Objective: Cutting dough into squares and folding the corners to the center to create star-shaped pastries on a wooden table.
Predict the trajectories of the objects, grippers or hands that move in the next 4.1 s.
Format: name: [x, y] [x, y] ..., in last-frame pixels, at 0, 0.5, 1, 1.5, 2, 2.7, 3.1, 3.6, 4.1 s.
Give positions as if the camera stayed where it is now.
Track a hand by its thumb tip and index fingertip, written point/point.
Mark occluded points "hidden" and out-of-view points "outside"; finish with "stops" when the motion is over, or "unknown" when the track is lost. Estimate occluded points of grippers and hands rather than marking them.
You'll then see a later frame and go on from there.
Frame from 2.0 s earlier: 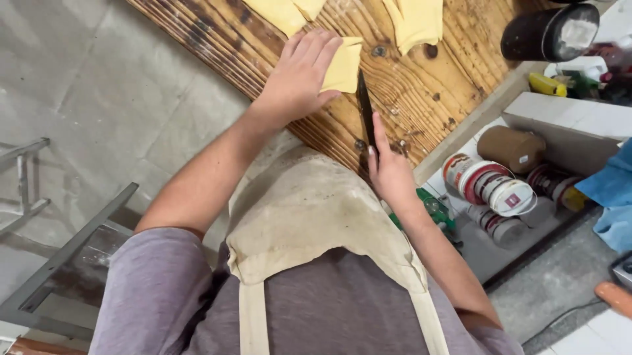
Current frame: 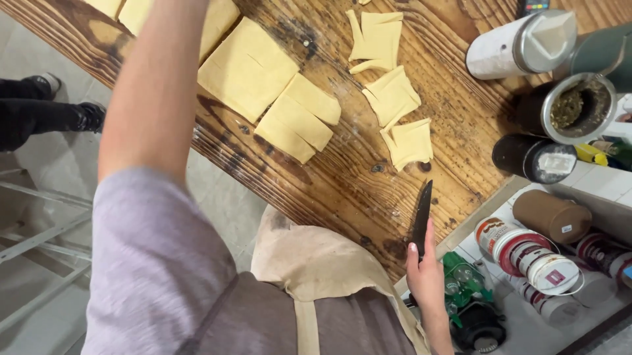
large dark-bladed knife: [421, 225] [401, 238] [374, 226] [375, 253] [371, 230] [379, 256] [362, 229] [358, 229] [374, 243]
yellow dough square: hidden [359, 180] [359, 178] [358, 179] [347, 181] [338, 193] [342, 182] stops
right hand: [413, 244]/[433, 218] [394, 263]/[409, 231] [375, 257]/[384, 228] [382, 279]/[385, 248] [374, 264]/[380, 235] [381, 287]/[382, 254] [369, 263]/[371, 232] [370, 262]/[369, 230] [378, 275]/[383, 243]

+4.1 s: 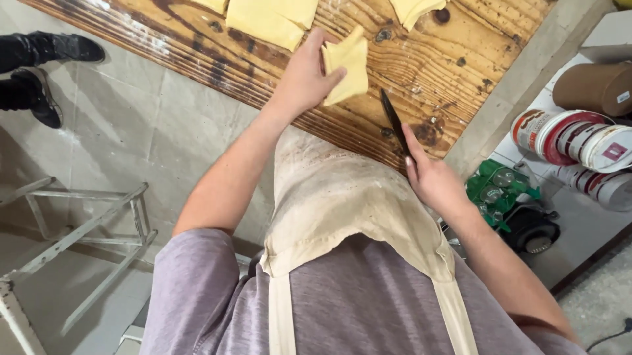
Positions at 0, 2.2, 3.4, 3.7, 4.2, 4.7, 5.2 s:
large dark-bladed knife: [396, 126] [410, 74] [416, 115] [398, 109] [397, 124] [395, 121] [369, 97]
yellow dough square: [346, 67] outside stops
yellow dough piece: hidden outside [366, 75] [364, 71] [354, 76] [350, 76] [342, 81]
left hand: [343, 73]/[338, 49] outside [356, 85]/[356, 41] [357, 85]/[351, 42] [350, 90]/[334, 57] [367, 110]/[353, 54] [342, 102]/[333, 60]
right hand: [407, 160]/[407, 123] [402, 91]/[407, 94] [417, 141]/[432, 109] [405, 144]/[411, 105] [419, 158]/[411, 120] [406, 156]/[406, 119] [397, 133]/[380, 98]

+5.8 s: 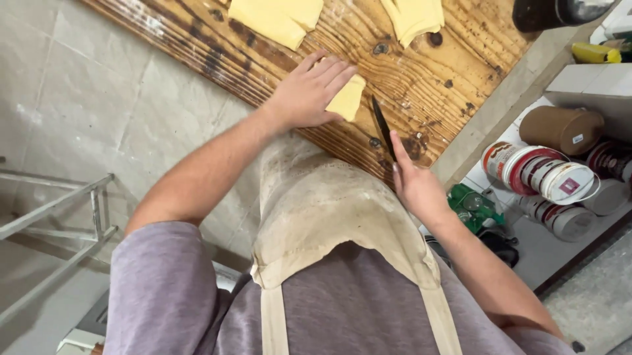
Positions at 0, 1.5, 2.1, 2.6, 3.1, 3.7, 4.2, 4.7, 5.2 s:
large dark-bladed knife: [385, 135] [372, 109] [385, 130] [424, 101] [431, 106] [440, 111] [439, 98] stops
yellow dough piece: [344, 96] [344, 75] [349, 90] [336, 99] [336, 99] [336, 99] [335, 98] [319, 75] [320, 66]
left hand: [342, 126]/[359, 72] [358, 98]/[339, 49] [335, 85]/[333, 51] [222, 112]/[215, 98] [172, 119]/[176, 112] [306, 104]/[318, 87] [342, 69]/[357, 48] [317, 82]/[307, 62] [312, 75]/[304, 60]
right hand: [394, 169]/[396, 131] [388, 147]/[383, 109] [409, 167]/[393, 128] [411, 129]/[427, 99] unknown

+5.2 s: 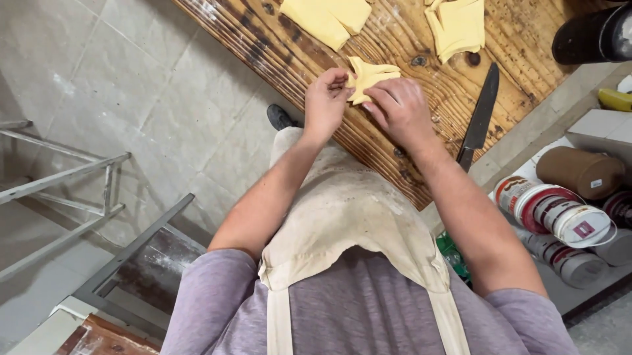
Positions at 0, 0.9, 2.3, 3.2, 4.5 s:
yellow dough piece: [369, 80] [370, 81] [376, 84] [387, 93] [392, 93]
left hand: [357, 88]/[353, 72] [359, 91]/[354, 73] [365, 98]/[362, 90] [381, 91]/[376, 71] [364, 108]/[370, 94]
right hand: [361, 108]/[366, 89] [361, 111]/[366, 96] [362, 106]/[371, 83] [394, 95]/[395, 73] [384, 105]/[385, 103]

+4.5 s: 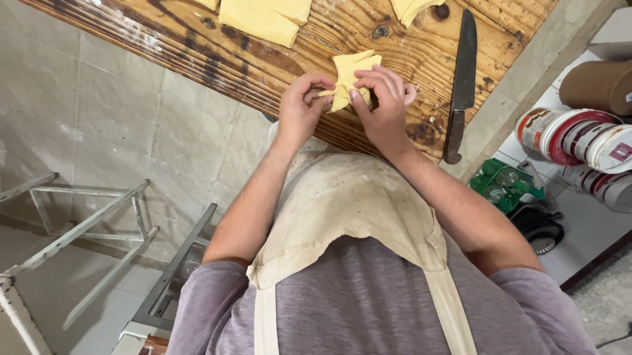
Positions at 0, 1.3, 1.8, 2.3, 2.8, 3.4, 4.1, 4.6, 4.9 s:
left hand: [333, 98]/[334, 83] [331, 90]/[339, 81] [331, 90]/[340, 92] [331, 93]/[338, 95] [351, 91]/[350, 76] [346, 83]/[351, 69] [352, 96]/[351, 85] [353, 95]/[351, 85] [356, 95]/[355, 81]
right hand: [351, 91]/[352, 87] [359, 78]/[367, 65] [355, 95]/[359, 92] [355, 93]/[359, 91] [343, 114]/[355, 91] [371, 94]/[358, 89] [366, 101]/[372, 91] [364, 105]/[369, 94] [367, 95]/[372, 92]

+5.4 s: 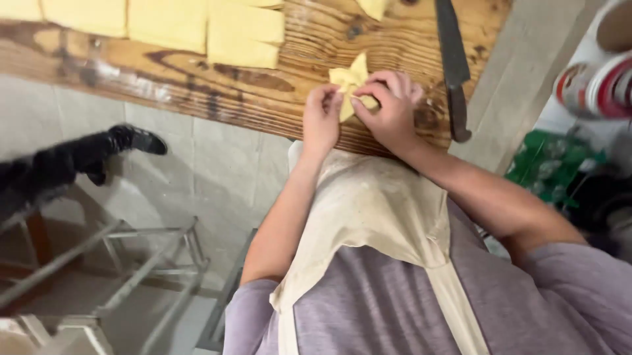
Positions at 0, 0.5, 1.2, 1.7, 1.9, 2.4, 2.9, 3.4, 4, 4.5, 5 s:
yellow dough piece: [352, 86] [350, 82] [348, 80] [345, 79] [342, 81] [349, 88] [328, 92] [348, 89] outside outside outside
left hand: [343, 94]/[342, 89] [336, 91]/[338, 86] [346, 96]/[341, 90] [341, 116]/[346, 92] [334, 119]/[341, 96] [346, 79]/[349, 69] [320, 85]/[313, 57] [256, 163]/[248, 152] [191, 160]/[191, 150] [197, 180]/[195, 172] [173, 179]/[172, 170]
right hand: [354, 100]/[363, 93] [351, 101]/[351, 89] [352, 99]/[351, 98] [373, 102]/[352, 87] [362, 96]/[343, 79] [358, 79]/[353, 72] [352, 90]/[344, 57] [356, 92]/[361, 49] outside outside outside

